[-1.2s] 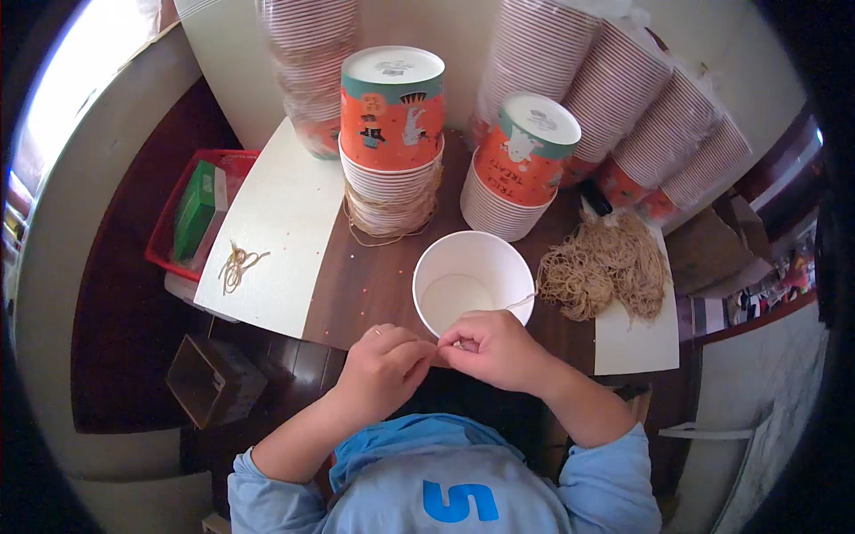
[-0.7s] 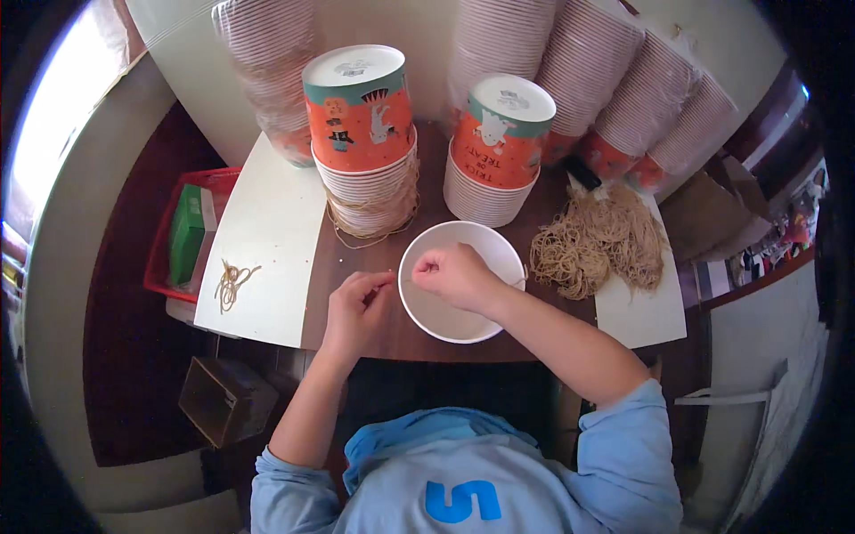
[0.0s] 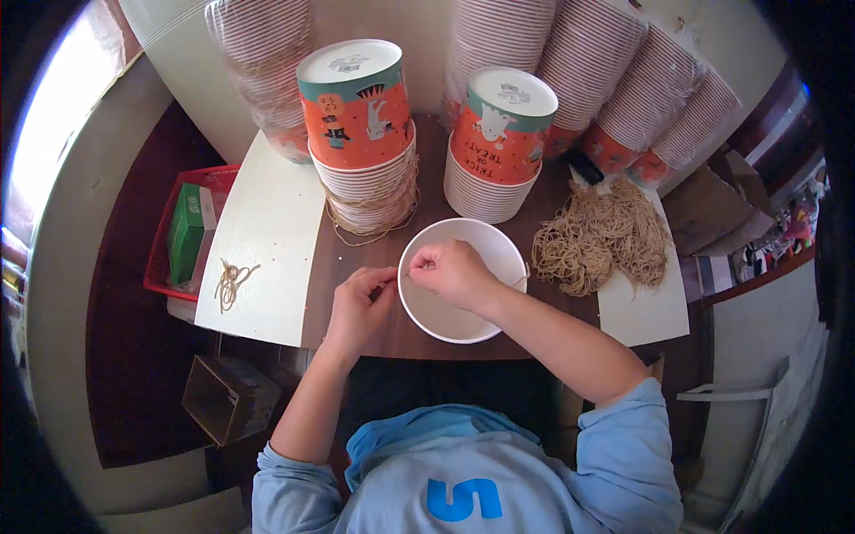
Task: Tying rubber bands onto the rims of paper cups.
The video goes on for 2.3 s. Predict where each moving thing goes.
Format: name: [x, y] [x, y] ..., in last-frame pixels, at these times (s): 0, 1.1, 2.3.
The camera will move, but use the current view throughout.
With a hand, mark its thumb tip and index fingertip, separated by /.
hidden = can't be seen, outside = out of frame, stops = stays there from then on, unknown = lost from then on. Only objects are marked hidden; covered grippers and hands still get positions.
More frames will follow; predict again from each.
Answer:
paper cup with white interior: [462, 280] [456, 301] [455, 314]
piece of tan twine: [461, 280] [437, 329] [431, 321]
left hand: [393, 285]/[395, 273] [406, 330]/[416, 327] [395, 337]/[402, 334]
right hand: [414, 273]/[415, 274] [426, 346]/[426, 333] [391, 341]/[390, 334]

